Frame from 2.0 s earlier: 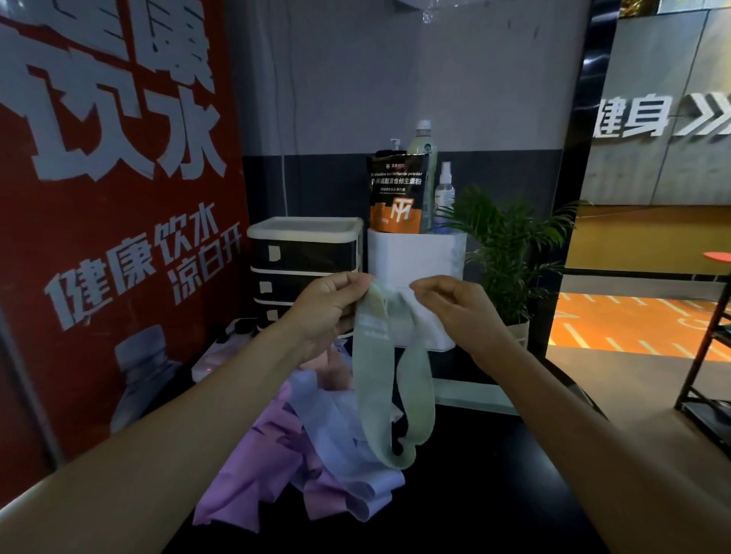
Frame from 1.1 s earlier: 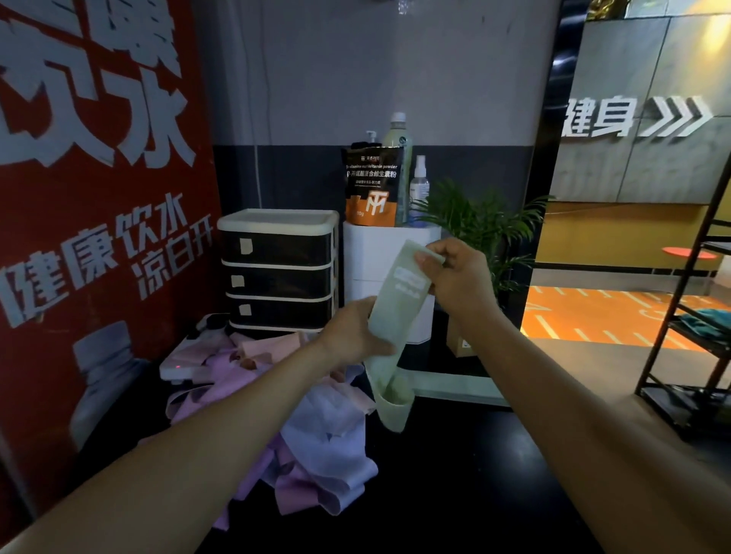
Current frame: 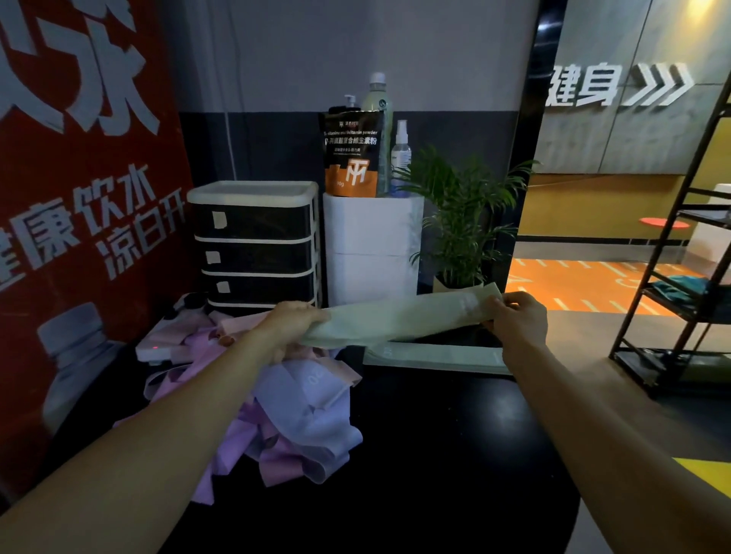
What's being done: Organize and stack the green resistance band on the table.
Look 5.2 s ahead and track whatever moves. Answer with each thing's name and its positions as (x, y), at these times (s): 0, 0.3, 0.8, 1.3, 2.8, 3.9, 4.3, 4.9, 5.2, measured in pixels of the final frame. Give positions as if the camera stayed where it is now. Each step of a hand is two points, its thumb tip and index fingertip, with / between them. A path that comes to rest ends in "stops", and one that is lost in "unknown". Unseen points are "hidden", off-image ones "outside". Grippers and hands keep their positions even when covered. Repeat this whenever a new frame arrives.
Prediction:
green resistance band: (400, 319) (426, 329) (456, 332) (455, 343) (449, 345) (425, 360) stops
green resistance band: hidden hidden hidden hidden hidden hidden hidden (207, 366) (219, 387)
pile of pink and purple resistance bands: (263, 400) (263, 400) (263, 400) (263, 400) (263, 400) (222, 409) (222, 331) (216, 403) (219, 402)
left hand: (332, 316)/(325, 322) (343, 329)/(336, 330) (368, 326)/(369, 315) (373, 339)/(374, 330) (359, 317)/(365, 307) (205, 391)/(195, 364) (199, 326)/(191, 308) (169, 368)/(134, 368) (179, 391)/(160, 379)
right hand: (490, 300)/(491, 302) (510, 318)/(509, 317) (534, 334)/(531, 332) (532, 352)/(527, 348) (408, 359)/(408, 340) (257, 355)/(247, 329) (209, 270)/(185, 255) (235, 364)/(217, 330) (246, 393)/(237, 376)

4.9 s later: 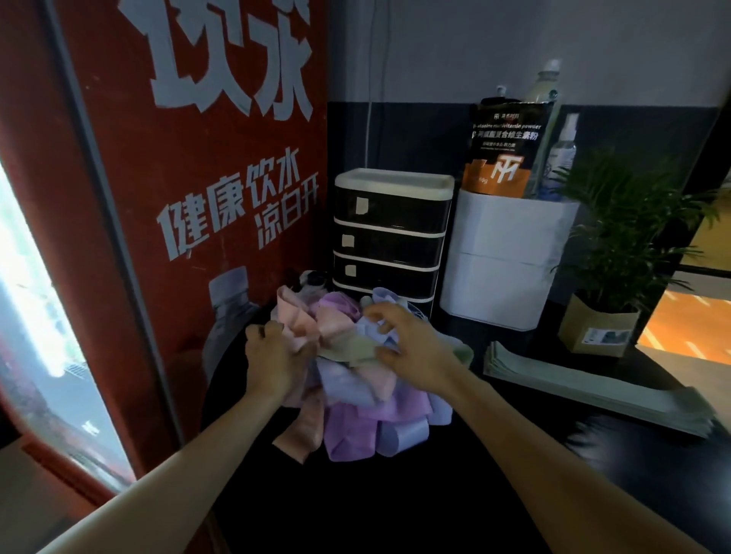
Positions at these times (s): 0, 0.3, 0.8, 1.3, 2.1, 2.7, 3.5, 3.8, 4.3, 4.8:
green resistance band: (352, 346) (353, 367) (366, 371) (411, 351) (410, 354) (425, 320) (528, 418) (561, 427) (546, 427) (529, 404)
pile of pink and purple resistance bands: (354, 383) (355, 381) (342, 382) (343, 378) (333, 382) (321, 358) stops
left hand: (313, 339)/(282, 333) (325, 364)/(304, 349) (272, 380)/(241, 359) (316, 365)/(305, 368) (285, 358)/(282, 347) (443, 365)/(400, 283) (522, 291)/(533, 291) (511, 336)/(513, 330) (466, 325)/(470, 348) (535, 320)/(548, 331)
right hand: (377, 349)/(363, 313) (379, 380)/(370, 361) (412, 333)/(399, 336) (438, 313)/(424, 304) (439, 312)/(424, 303) (460, 262)/(442, 251) (541, 326)/(540, 328) (582, 315)/(565, 321) (590, 355)/(592, 369) (551, 351)/(553, 338)

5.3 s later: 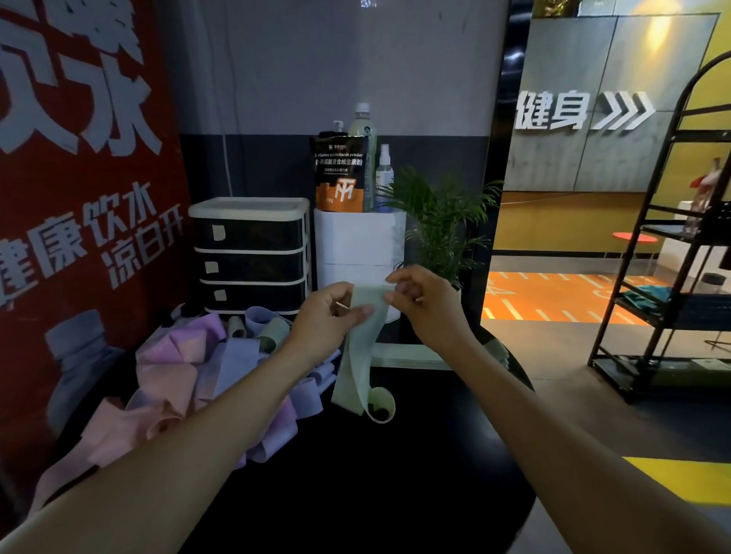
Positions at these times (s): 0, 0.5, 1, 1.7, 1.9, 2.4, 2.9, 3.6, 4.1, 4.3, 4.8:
green resistance band: (360, 348) (392, 371) (411, 341) (418, 339) (420, 341) (442, 351) (443, 337) (439, 338) (437, 338) (435, 339) (430, 338)
left hand: (370, 305)/(370, 304) (385, 305)/(392, 282) (378, 366)/(379, 364) (324, 330)/(327, 343) (337, 335)/(344, 342) (356, 341)/(353, 331) (355, 327)/(353, 320) (360, 339)/(356, 332) (363, 350)/(361, 337) (360, 352)/(360, 341) (364, 343)/(364, 327)
right hand: (386, 290)/(389, 285) (401, 287)/(393, 301) (462, 270)/(452, 274) (495, 329)/(492, 324) (495, 339)/(491, 334) (512, 348)/(507, 345) (511, 336)/(512, 336) (499, 341)/(503, 335) (436, 362)/(433, 348) (438, 362)/(434, 350) (429, 360)/(430, 349)

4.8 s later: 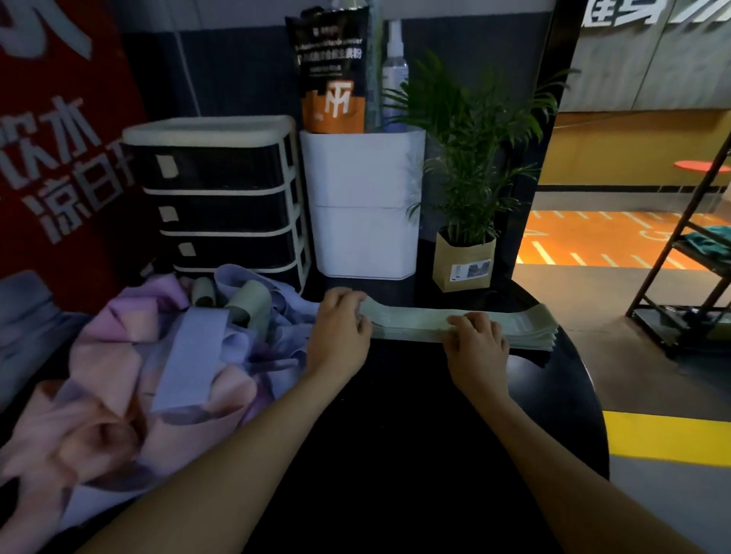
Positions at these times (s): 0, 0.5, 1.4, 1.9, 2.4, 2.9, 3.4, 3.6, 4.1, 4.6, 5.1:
green resistance band: (451, 321) (488, 386) stops
green resistance band: (250, 304) (250, 299) (262, 237) (320, 226) (372, 257) (388, 298) (389, 328) (383, 327) (396, 288) (396, 274) (415, 306)
left hand: (363, 313)/(363, 291) (225, 300)/(226, 280) (224, 300)/(222, 280) (283, 249)/(266, 226) (353, 246)/(354, 249) (305, 239)/(314, 259) (334, 256)/(341, 262) (354, 254)/(359, 260) (389, 312)/(374, 294) (312, 299)/(314, 311) (340, 304)/(300, 324)
right hand: (449, 333)/(450, 318) (270, 308)/(283, 287) (287, 193)/(289, 192) (328, 157)/(327, 154) (402, 179)/(393, 177) (453, 238)/(455, 270) (424, 301)/(422, 311) (386, 251)/(384, 259) (417, 204)/(413, 212) (487, 222)/(479, 229) (536, 267)/(525, 266)

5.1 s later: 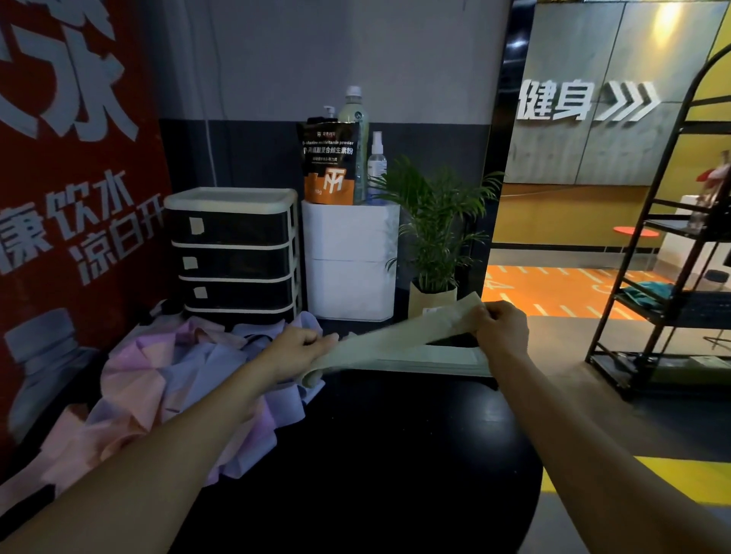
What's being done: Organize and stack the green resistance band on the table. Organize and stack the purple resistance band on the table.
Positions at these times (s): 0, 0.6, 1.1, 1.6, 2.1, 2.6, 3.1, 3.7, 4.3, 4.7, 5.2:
green resistance band: (394, 338) (409, 375) (419, 339) (421, 340) (423, 347) (423, 346) (422, 349) (420, 352) (392, 355) stops
pile of pink and purple resistance bands: (183, 400) (183, 400) (183, 400) (183, 400) (183, 400) (183, 400) (183, 400) (183, 400) (171, 419) (172, 419) (196, 331)
left hand: (336, 336)/(305, 349) (348, 374)/(329, 375) (351, 316)/(345, 320) (365, 325)/(349, 322) (352, 324)/(342, 329) (352, 356)/(347, 333) (347, 356)/(346, 334) (346, 337)/(340, 326) (154, 434)/(126, 385) (135, 468)/(111, 454) (178, 299)/(173, 282)
right hand: (482, 308)/(475, 308) (501, 350)/(495, 351) (498, 347)/(494, 343) (500, 344)/(500, 343) (500, 348)/(504, 342) (434, 368)/(431, 348) (434, 370)/(434, 355) (400, 362)/(398, 339) (189, 422)/(217, 361) (205, 430)/(218, 373) (246, 269)/(235, 249)

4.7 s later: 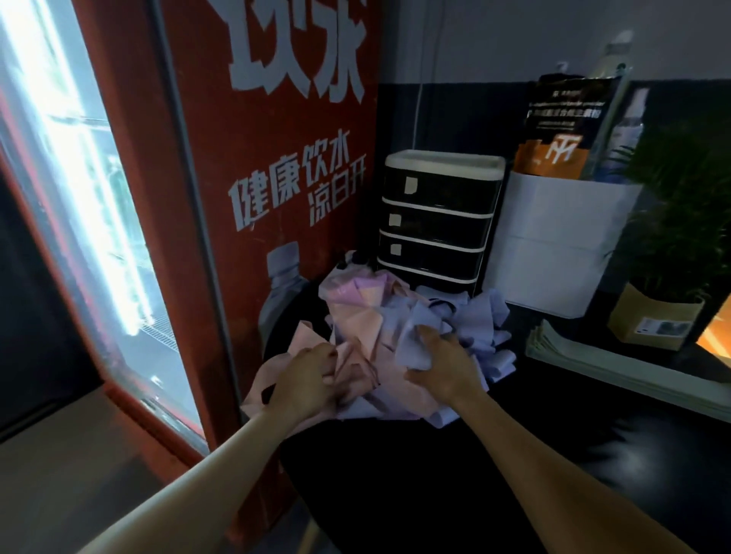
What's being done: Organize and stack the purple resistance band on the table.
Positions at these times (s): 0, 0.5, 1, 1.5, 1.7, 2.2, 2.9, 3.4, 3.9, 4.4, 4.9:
pile of pink and purple resistance bands: (383, 354) (422, 286) (409, 328) (416, 329) (411, 328) (404, 323) (413, 325) (415, 319) (403, 325) stops
purple resistance band: hidden hidden (548, 322) (548, 322) (542, 324) (530, 328) (498, 313) (485, 267) (543, 269) (606, 349) (594, 453)
left hand: (359, 385)/(339, 367) (407, 251)/(405, 234) (376, 322)/(362, 323) (433, 316)/(432, 298) (483, 327)/(474, 302) (518, 329)/(523, 303) (474, 325)/(478, 319) (455, 305)/(451, 285) (510, 289)/(496, 267) (509, 327)/(510, 333) (487, 415)/(497, 398)
right hand: (404, 373)/(417, 326) (480, 232)/(467, 212) (429, 325)/(428, 317) (480, 325)/(475, 334) (522, 324)/(516, 318) (537, 318)/(554, 332) (502, 330)/(510, 323) (497, 260)/(496, 265) (560, 236)/(563, 246) (640, 344)/(667, 370) (636, 448)/(623, 437)

